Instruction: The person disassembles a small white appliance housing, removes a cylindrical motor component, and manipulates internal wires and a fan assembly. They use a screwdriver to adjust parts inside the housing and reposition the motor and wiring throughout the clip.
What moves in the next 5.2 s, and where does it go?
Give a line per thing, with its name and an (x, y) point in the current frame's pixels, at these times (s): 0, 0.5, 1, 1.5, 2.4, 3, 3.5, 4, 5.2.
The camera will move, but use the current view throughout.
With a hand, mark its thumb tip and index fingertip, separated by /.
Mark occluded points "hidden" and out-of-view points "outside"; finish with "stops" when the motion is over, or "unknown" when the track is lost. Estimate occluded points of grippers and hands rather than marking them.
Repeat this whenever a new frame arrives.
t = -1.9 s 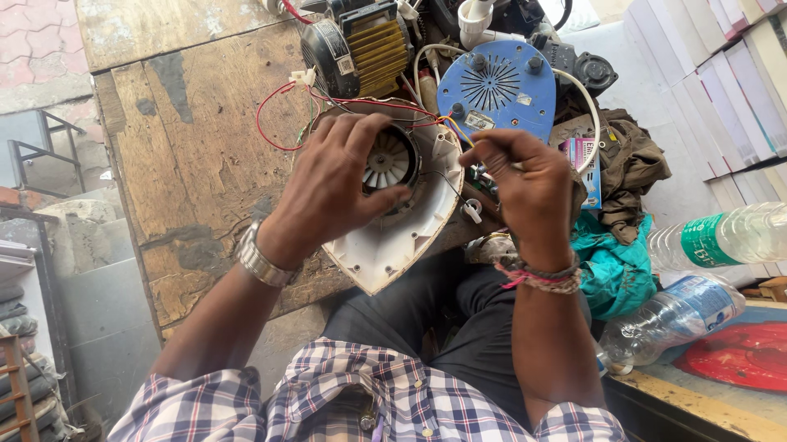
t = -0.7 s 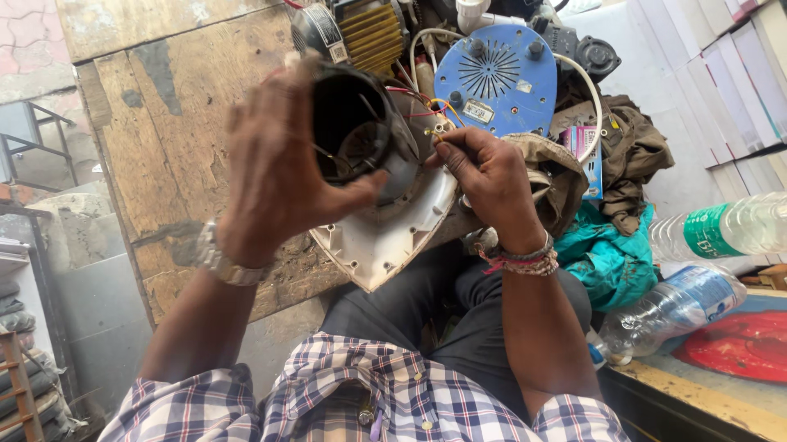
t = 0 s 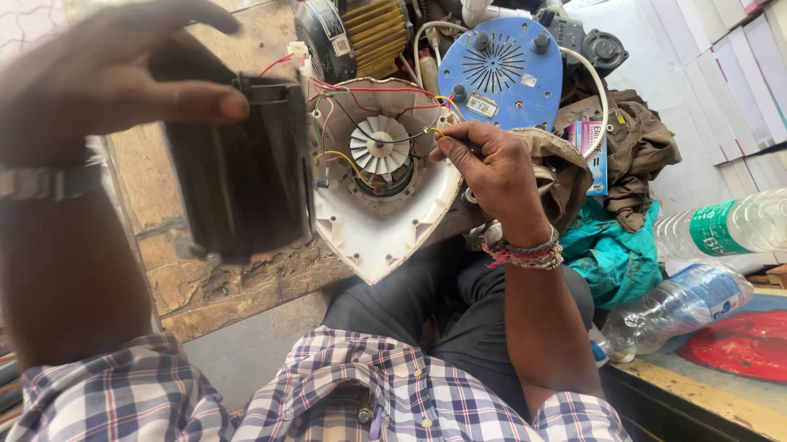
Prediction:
black plastic cylinder: (236, 160) (206, 142) (211, 160) stops
white appliance housing with motor and fan: (379, 178) (379, 178) (379, 178) (384, 118) (385, 117) (385, 114) (379, 118) (380, 118) (375, 166)
yellow wire: (451, 110) (451, 109) (452, 107) (457, 64) (454, 67) (457, 67) (458, 69) (459, 69) (456, 108)
left hand: (240, 116)/(226, 29) (237, 137)/(126, 70) (336, 214)/(315, 151) (329, 103)/(338, 55) (328, 105)/(337, 52) (328, 110)/(333, 50) (324, 119)/(328, 55) (322, 117)/(330, 56) (324, 171)/(319, 101)
right hand: (444, 143)/(440, 136) (438, 151)/(438, 138) (439, 146)/(438, 135) (462, 85)/(458, 75) (457, 88)/(454, 76) (460, 92)/(458, 81) (461, 97)/(459, 85) (462, 99)/(461, 87) (450, 141)/(447, 132)

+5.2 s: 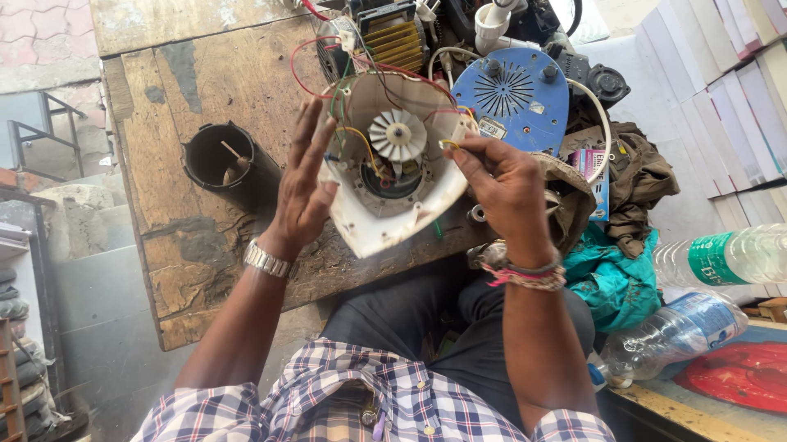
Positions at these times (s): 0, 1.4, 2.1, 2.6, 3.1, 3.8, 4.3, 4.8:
white appliance housing with motor and fan: (391, 162) (379, 179) stops
yellow wire: (465, 123) (536, 81) (470, 142) stops
left hand: (334, 177)/(334, 110) (368, 187)/(367, 166) (374, 200)/(384, 164) (371, 191)/(364, 150) (373, 181)/(363, 155) (392, 201)/(353, 196) (398, 206)/(342, 206) (394, 211)/(344, 205)
right hand: (458, 154)/(455, 146) (564, 120)/(578, 109) (417, 198)/(432, 198) (417, 197)/(433, 194) stops

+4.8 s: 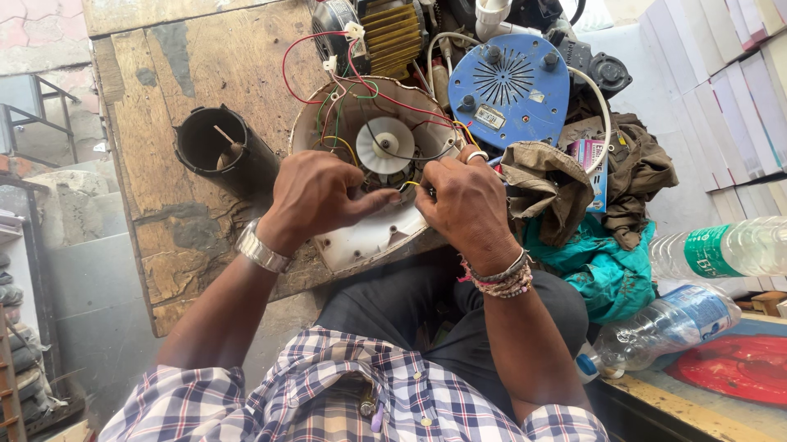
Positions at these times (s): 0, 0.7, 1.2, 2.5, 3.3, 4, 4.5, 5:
yellow wire: (469, 136) (473, 135) (486, 63) stops
black-handled screwdriver: hidden hidden hidden (650, 75) (468, 160) (462, 164) stops
left hand: (391, 204)/(340, 197) (368, 160)/(336, 184) (334, 151)/(309, 118) (329, 166)/(295, 100) (337, 169)/(297, 103) stops
right hand: (419, 187)/(433, 186) (418, 194)/(431, 187) (504, 163)/(513, 150) (630, 87)/(675, 67) (453, 171)/(472, 121) (445, 179)/(455, 138) (451, 180)/(460, 146) (451, 184)/(462, 149)

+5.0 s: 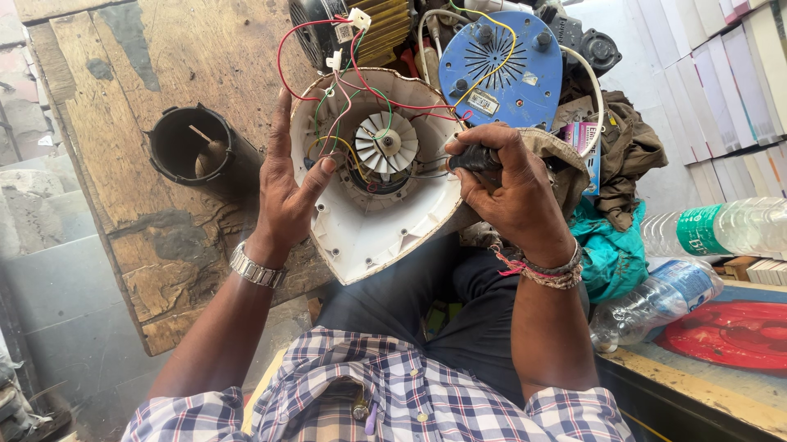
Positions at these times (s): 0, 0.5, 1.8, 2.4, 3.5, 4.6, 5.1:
black-handled screwdriver: (471, 158) (468, 160) (427, 133) (443, 132) (439, 151) (430, 140) (423, 136)
left hand: (333, 167)/(285, 89) (332, 165)/(285, 89) (450, 149)/(449, 113) (447, 157)/(451, 127) (443, 171)/(451, 137) (446, 160)/(440, 139) (443, 157)/(448, 123)
right hand: (455, 174)/(468, 138) (449, 174)/(460, 136) (438, 155)/(449, 105) (438, 154)/(456, 116) (461, 148)/(425, 130) (451, 146)/(419, 108) (423, 128)/(427, 85)

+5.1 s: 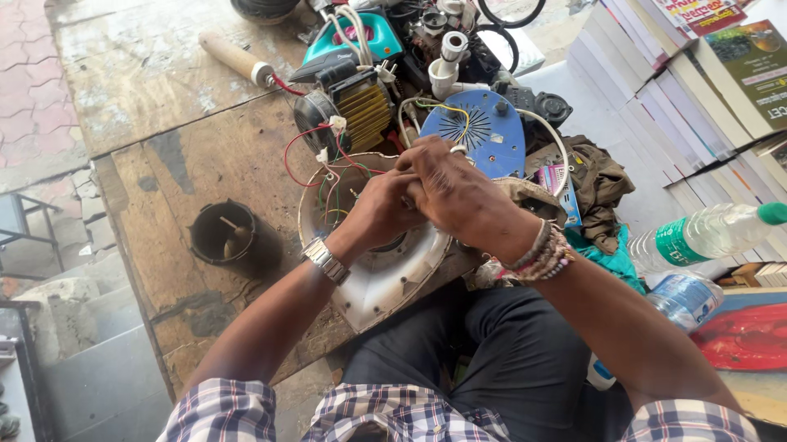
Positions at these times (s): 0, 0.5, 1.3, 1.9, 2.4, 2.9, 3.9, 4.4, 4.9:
black-handled screwdriver: (412, 199) (418, 197) (413, 199) (414, 202) (415, 204) (406, 203) (383, 201) (374, 220) (372, 223)
left hand: (433, 214)/(432, 186) (435, 215)/(429, 187) (434, 212)/(431, 188) (435, 215)/(429, 190) (435, 218)/(437, 183) (434, 215)/(431, 181) (373, 248)/(375, 220) (374, 248)/(368, 234) (374, 250)/(377, 234)
right hand: (409, 193)/(408, 161) (426, 191)/(439, 166) (428, 198)/(405, 185) (416, 203)/(403, 182) (419, 197)/(430, 167) (422, 207)/(405, 186) (368, 223)/(361, 172) (371, 240)/(358, 204) (362, 244)/(360, 204)

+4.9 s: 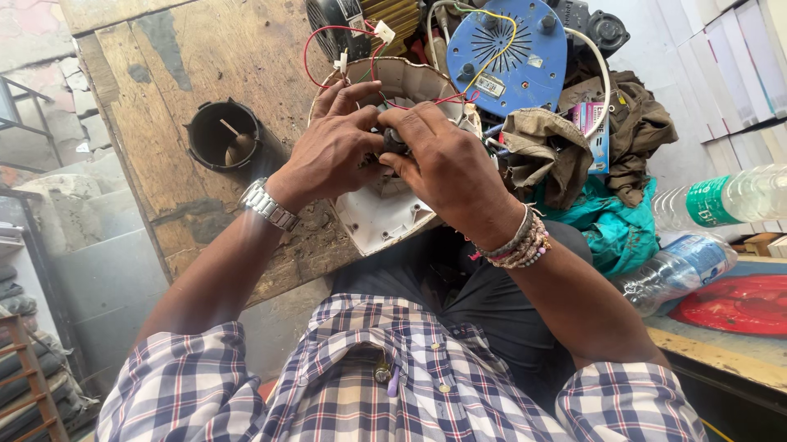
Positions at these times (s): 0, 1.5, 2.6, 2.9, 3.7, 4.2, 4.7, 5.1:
black-handled screwdriver: (392, 140) (377, 148) hidden hidden hidden hidden hidden hidden
left hand: (390, 172)/(395, 155) (400, 175)/(416, 131) (398, 181)/(406, 131) (396, 182)/(405, 131) (398, 179)/(412, 130) (403, 183)/(414, 134) (401, 182)/(415, 123) (396, 183)/(406, 139)
right hand: (380, 161)/(384, 115) (382, 165)/(399, 127) (375, 175)/(375, 157) (377, 176)/(377, 157) (381, 167)/(374, 126) (378, 179)/(350, 144) (376, 163)/(375, 120) (371, 167)/(362, 141)

